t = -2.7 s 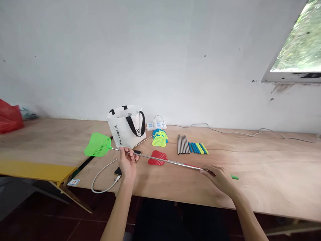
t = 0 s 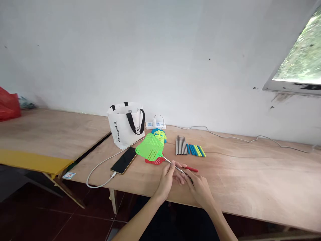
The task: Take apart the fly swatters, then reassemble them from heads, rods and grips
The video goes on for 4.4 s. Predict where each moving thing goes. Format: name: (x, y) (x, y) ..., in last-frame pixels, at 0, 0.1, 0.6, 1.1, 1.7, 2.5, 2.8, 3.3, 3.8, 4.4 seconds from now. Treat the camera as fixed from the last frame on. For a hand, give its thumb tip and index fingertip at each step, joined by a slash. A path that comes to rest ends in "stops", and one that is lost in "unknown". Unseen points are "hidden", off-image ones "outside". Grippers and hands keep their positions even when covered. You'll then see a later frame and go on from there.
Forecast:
green fly swatter: (170, 162) (169, 163) (166, 157) (174, 169) (167, 164) (171, 166) stops
left hand: (175, 160)/(180, 167) (169, 158)/(175, 166) (144, 144)/(145, 151) (178, 163)/(187, 167) (168, 159)/(175, 167) (178, 170)/(174, 184) stops
right hand: (184, 175)/(180, 173) (184, 174)/(181, 175) (199, 170)/(199, 176) (186, 174)/(183, 173) (186, 174)/(182, 170) (189, 171)/(188, 167) (187, 174)/(183, 174) stops

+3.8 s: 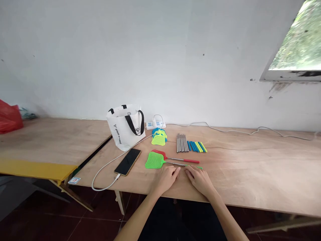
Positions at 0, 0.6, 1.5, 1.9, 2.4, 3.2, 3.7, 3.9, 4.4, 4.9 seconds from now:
green fly swatter: (174, 164) (174, 164) (172, 164) (200, 143) (222, 146) (226, 156) (228, 156) (230, 156) (232, 158) (232, 158)
red fly swatter: (174, 159) (174, 159) (173, 159) (201, 144) (225, 150) (231, 155) (233, 156) (236, 156) (238, 157) (238, 157)
left hand: (181, 168)/(178, 180) (180, 168)/(177, 180) (179, 168)/(177, 180) (180, 168)/(177, 181) (180, 168)/(177, 181) (180, 168)/(177, 181) (180, 168)/(177, 181) (180, 168)/(177, 181) (177, 164)/(176, 167) (170, 145)/(167, 139)
right hand: (188, 170)/(184, 171) (187, 170)/(185, 172) (192, 167)/(187, 165) (219, 157)/(216, 154) (238, 161)/(237, 160) (240, 167)/(240, 167) (243, 168)/(247, 171) (243, 168)/(247, 171) (242, 168)/(246, 167) (239, 167)/(243, 165)

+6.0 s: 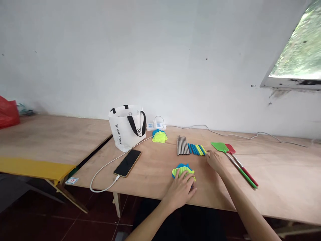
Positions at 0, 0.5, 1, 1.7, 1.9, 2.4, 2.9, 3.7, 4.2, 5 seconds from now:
yellow swatter head: (184, 175) (186, 177) (174, 173) (148, 162) stops
blue swatter head: (183, 169) (187, 172) (175, 168) (152, 160) stops
blue grip: (204, 150) (208, 152) (215, 171) (211, 168) (210, 168) (210, 169) (209, 169) (200, 166) (201, 167) (199, 169)
yellow grip: (206, 151) (209, 152) (218, 171) (214, 168) (214, 167) (214, 168) (213, 169) (201, 165) stops
metal telescopic rod: hidden hidden hidden (181, 145) (180, 145) (185, 180) (174, 165) (177, 167) (179, 172) (178, 167)
metal telescopic rod: hidden hidden hidden (179, 145) (179, 145) (187, 186) (175, 167) (176, 170) (182, 176) (181, 177)
left hand: (198, 189)/(196, 188) (196, 180)/(190, 165) (184, 179)/(183, 168) (180, 158)/(182, 150) (181, 160)/(182, 153) (185, 187)/(191, 180) (172, 168)/(177, 164) (174, 170)/(174, 168) (175, 173)/(175, 172) (174, 170)/(176, 169)
right hand: (209, 155)/(208, 153) (210, 154)/(209, 154) (218, 176)/(218, 176) (212, 172)/(213, 171) (212, 173)/(213, 171) (212, 173)/(212, 170) (211, 173)/(211, 171) (205, 170)/(202, 165) (204, 170)/(201, 166) (200, 170)/(196, 167)

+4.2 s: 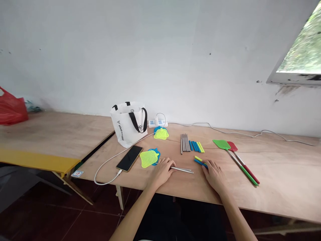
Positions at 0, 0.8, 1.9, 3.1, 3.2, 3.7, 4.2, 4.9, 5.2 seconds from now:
blue grip: (202, 164) (200, 165) (203, 168) (202, 165) (202, 166) (195, 169) (189, 164) stops
yellow grip: (202, 161) (202, 161) (202, 161) (202, 161) (202, 161) (202, 161) (202, 162) (197, 166) (196, 165)
metal telescopic rod: (180, 168) (178, 164) (181, 167) (179, 164) (179, 164) (176, 168) (173, 165) stops
left hand: (175, 169)/(176, 168) (175, 166)/(176, 165) (177, 166)/(180, 167) (176, 165)/(179, 166) (176, 165)/(178, 166) (179, 167)/(182, 168) stops
right hand: (204, 167)/(201, 163) (200, 166)/(196, 164) (199, 168)/(195, 169) (202, 165)/(199, 165) (202, 165)/(199, 165) (194, 170)/(191, 170) (197, 168)/(190, 163) (202, 168)/(196, 164) (201, 171)/(192, 164)

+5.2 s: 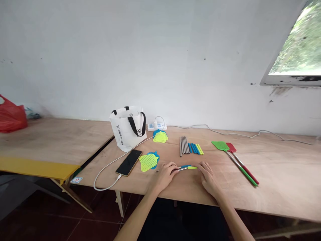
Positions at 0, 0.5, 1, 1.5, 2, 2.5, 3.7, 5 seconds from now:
yellow swatter head: (148, 162) (148, 162) (148, 162) (148, 162) (148, 162) (148, 162) (153, 163) (170, 162)
yellow grip: (195, 167) (198, 167) (196, 169) (190, 171) (190, 167) (190, 167) (198, 179) (212, 182)
metal telescopic rod: (177, 170) (178, 169) (179, 171) (174, 172) (174, 167) (174, 167) (175, 177) (189, 168)
left hand: (178, 170)/(181, 171) (178, 170)/(181, 171) (179, 171)/(182, 172) (177, 171)/(181, 170) (171, 168)/(176, 165) (172, 169)/(177, 165) (155, 168)/(151, 157) (172, 159)/(170, 160)
right hand: (201, 173)/(191, 166) (203, 172)/(194, 164) (201, 171)/(191, 167) (192, 172)/(186, 171) (196, 171)/(195, 163) (195, 171)/(193, 164) (183, 177)/(181, 179) (191, 171)/(184, 164)

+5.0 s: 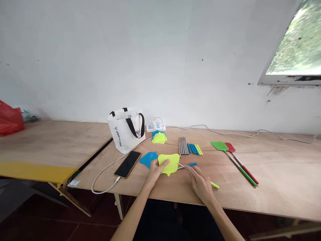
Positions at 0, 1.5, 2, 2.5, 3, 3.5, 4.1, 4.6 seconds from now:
yellow swatter head: (169, 164) (170, 166) (179, 177) (171, 168) (170, 167) (170, 168) (171, 167) (169, 164)
yellow grip: (211, 183) (214, 185) (210, 183) (213, 184) (215, 185) (215, 185) (218, 186) (213, 185)
metal telescopic rod: (189, 169) (190, 174) (191, 174) (191, 174) (192, 173) (191, 173) (194, 173) (188, 174)
left hand: (171, 161)/(169, 161) (173, 164)/(171, 164) (182, 178)/(178, 176) (173, 164)/(171, 164) (173, 164)/(170, 165) (173, 164)/(169, 165) (175, 163)/(172, 162) (168, 159)/(167, 157)
right hand: (190, 173)/(183, 165) (189, 176)/(181, 170) (190, 179)/(183, 181) (193, 178)/(181, 168) (194, 176)/(183, 165) (195, 176)/(183, 165) (188, 173)/(184, 164) (186, 177)/(180, 168)

